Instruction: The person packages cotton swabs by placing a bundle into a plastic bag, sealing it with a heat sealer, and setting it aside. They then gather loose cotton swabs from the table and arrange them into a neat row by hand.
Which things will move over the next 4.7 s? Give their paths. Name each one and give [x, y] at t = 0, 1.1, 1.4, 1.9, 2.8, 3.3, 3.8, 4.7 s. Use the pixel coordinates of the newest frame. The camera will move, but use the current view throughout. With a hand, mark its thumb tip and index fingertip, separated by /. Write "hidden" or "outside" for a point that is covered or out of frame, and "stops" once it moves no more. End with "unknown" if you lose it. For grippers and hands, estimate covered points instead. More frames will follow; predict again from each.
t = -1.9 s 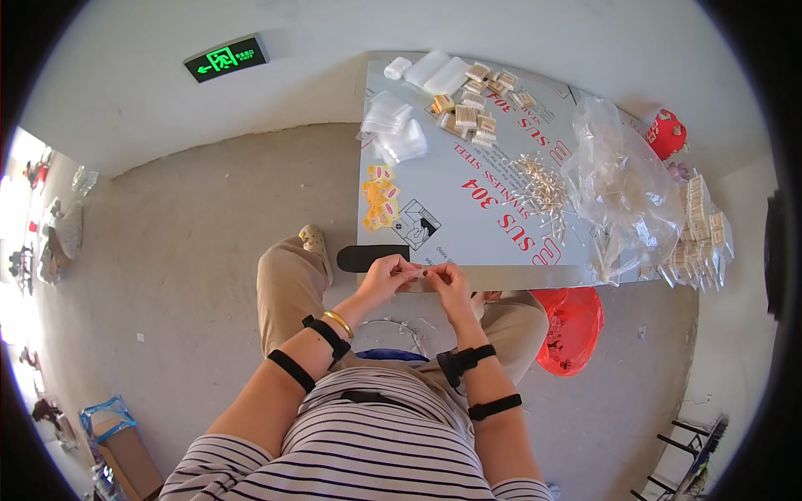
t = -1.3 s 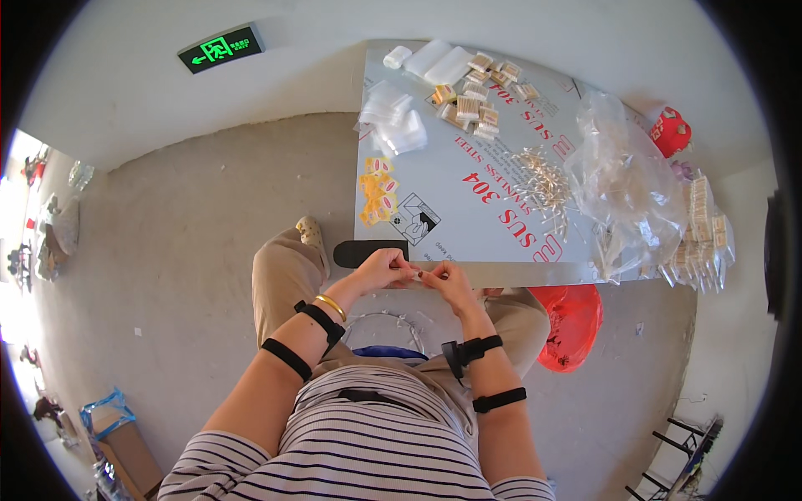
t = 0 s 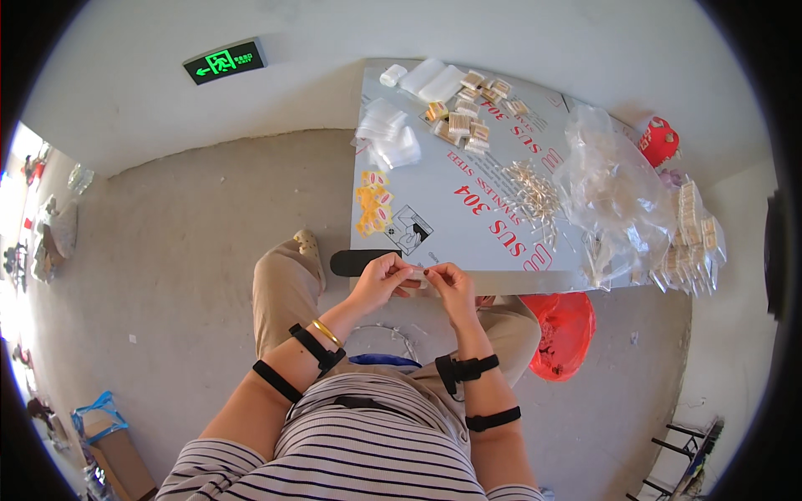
small clear bag of cotton swabs: [416, 279] [413, 279] [411, 281] [407, 285] [409, 283] [411, 279] [411, 303] [438, 372]
left hand: [409, 269]/[408, 273] [405, 269]/[402, 273] [402, 273]/[397, 277] [402, 278]/[395, 283] [404, 274]/[402, 273] [407, 270]/[404, 259] [421, 302]/[450, 295] [440, 392]/[466, 369]
right hand: [426, 273]/[426, 273] [423, 269]/[423, 273] [419, 270]/[419, 276] [413, 280]/[416, 282] [415, 276]/[417, 277] [418, 273]/[421, 274] [412, 349]/[417, 347] [428, 361]/[426, 338]

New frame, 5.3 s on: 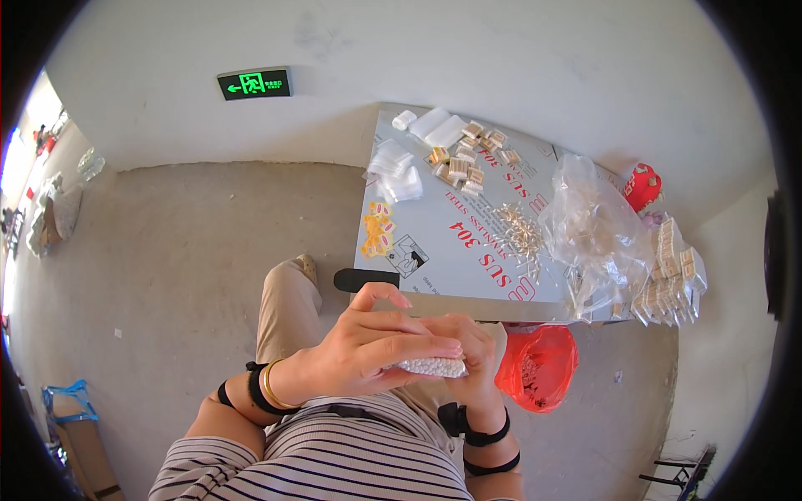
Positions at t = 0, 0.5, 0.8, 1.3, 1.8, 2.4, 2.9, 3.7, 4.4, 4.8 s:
small clear bag of cotton swabs: [434, 364] [431, 365] [434, 369] [440, 396] [451, 427] [435, 427] [449, 403] [446, 362] [448, 353] [455, 356]
left hand: [433, 375]/[449, 350] [434, 376]/[445, 350] [433, 378]/[443, 352] [426, 409]/[438, 395] [427, 436]/[432, 447] [412, 442]/[412, 457] [425, 419]/[424, 426] [426, 380]/[429, 383] [439, 370]/[437, 365] [438, 373]/[440, 359]
right hand: [419, 357]/[420, 329] [417, 355]/[418, 329] [420, 356]/[420, 331] [422, 378]/[424, 356] [426, 407]/[423, 394] [423, 400]/[413, 384] [458, 380]/[455, 357] [449, 354]/[440, 325] stops

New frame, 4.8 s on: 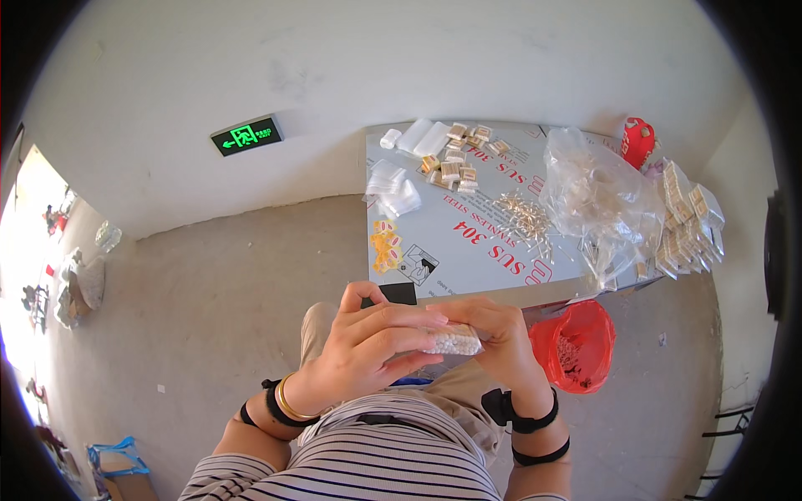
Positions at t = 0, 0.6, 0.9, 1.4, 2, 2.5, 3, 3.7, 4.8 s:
small clear bag of cotton swabs: [455, 339] [449, 352] [451, 352] [449, 343] [458, 336] [461, 330] [455, 343] [448, 368] [455, 369]
left hand: [439, 357]/[430, 340] [439, 371]/[426, 350] [441, 369]/[428, 355] [435, 356]/[433, 336] [428, 355]/[442, 348] [425, 345]/[440, 332] [432, 355]/[446, 339] [438, 372]/[445, 361] [441, 390]/[452, 359]
right hand: [457, 337]/[437, 314] [454, 348]/[433, 323] [453, 350]/[431, 327] [451, 340]/[441, 310] [472, 329]/[463, 298] [479, 322]/[470, 294] [468, 341]/[457, 315] [447, 363]/[438, 342] [446, 368]/[439, 346]

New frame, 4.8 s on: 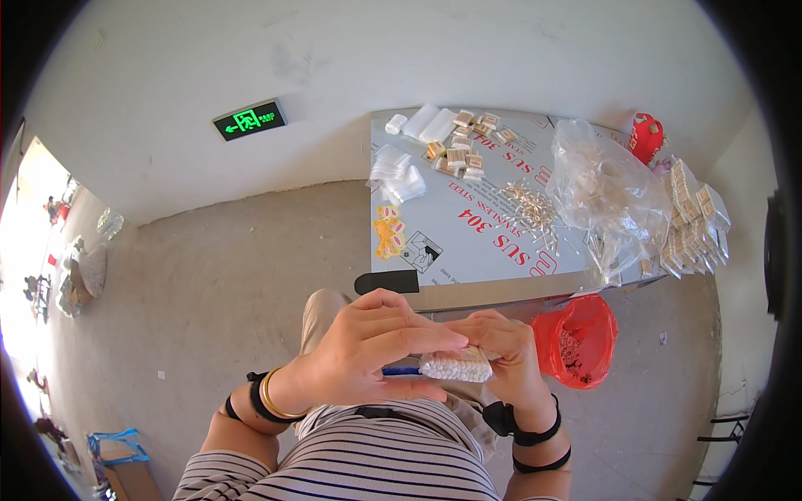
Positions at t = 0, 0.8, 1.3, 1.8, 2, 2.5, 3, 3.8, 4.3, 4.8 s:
small clear bag of cotton swabs: [457, 362] [456, 375] [457, 378] [454, 376] [457, 380] [447, 375] [438, 370] [444, 353] [447, 364] [422, 304]
left hand: [443, 384]/[456, 352] [432, 404]/[448, 372] [439, 377]/[469, 366] [467, 390]/[498, 342] [461, 393]/[494, 355] [446, 382]/[483, 356] [447, 368]/[477, 356] [446, 382]/[462, 339] [442, 380]/[458, 345] [417, 283]/[410, 252]
right hand: [449, 360]/[441, 337] [454, 367]/[434, 353] [448, 359]/[445, 347] [443, 361]/[437, 339] [441, 370]/[432, 342] [441, 361]/[431, 328] [439, 359]/[432, 326] [442, 358]/[440, 335] [444, 357]/[436, 341] [440, 342]/[441, 306]

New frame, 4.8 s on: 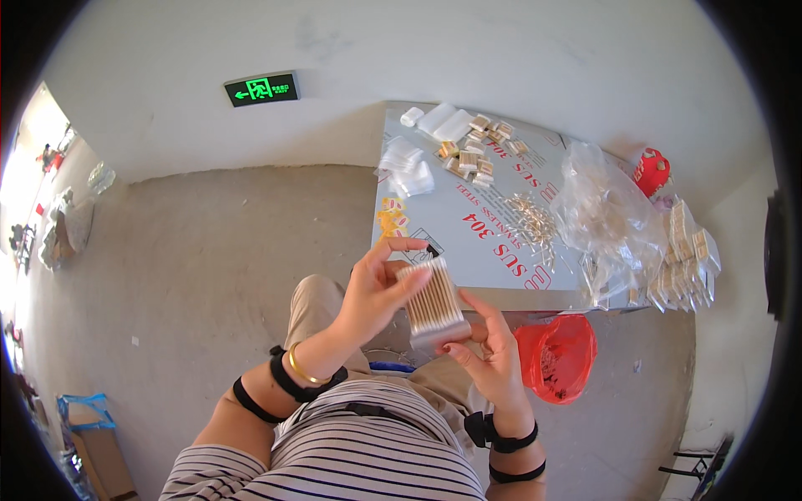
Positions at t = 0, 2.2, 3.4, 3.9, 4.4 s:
small clear bag of cotton swabs: [434, 306] [424, 292] stops
left hand: [433, 284]/[428, 251] [419, 283]/[416, 286] stops
right hand: [446, 346]/[451, 310] [421, 286]/[423, 285] stops

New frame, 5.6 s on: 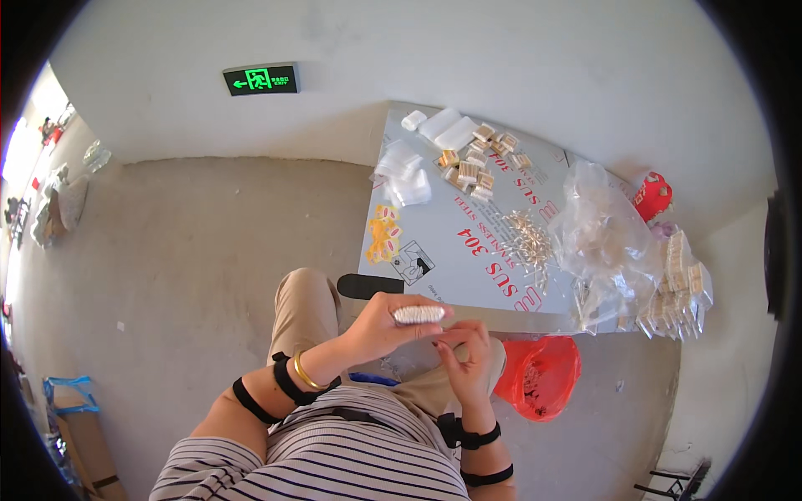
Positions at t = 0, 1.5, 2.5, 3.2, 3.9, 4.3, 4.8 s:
small clear bag of cotton swabs: [420, 317] [417, 277] [426, 313] [440, 289] [507, 318] [496, 358] [468, 385]
left hand: [437, 329]/[445, 314] [411, 259]/[419, 254] [372, 295]/[381, 300] [384, 280]/[397, 287] [435, 278]/[466, 255] [483, 374]/[500, 320] [465, 439]/[486, 403]
right hand: [436, 344]/[439, 338] [438, 276]/[433, 287] [443, 293]/[449, 300] [460, 279]/[456, 285] [515, 291]/[506, 310] [501, 337]/[483, 316] [444, 364]/[443, 334]

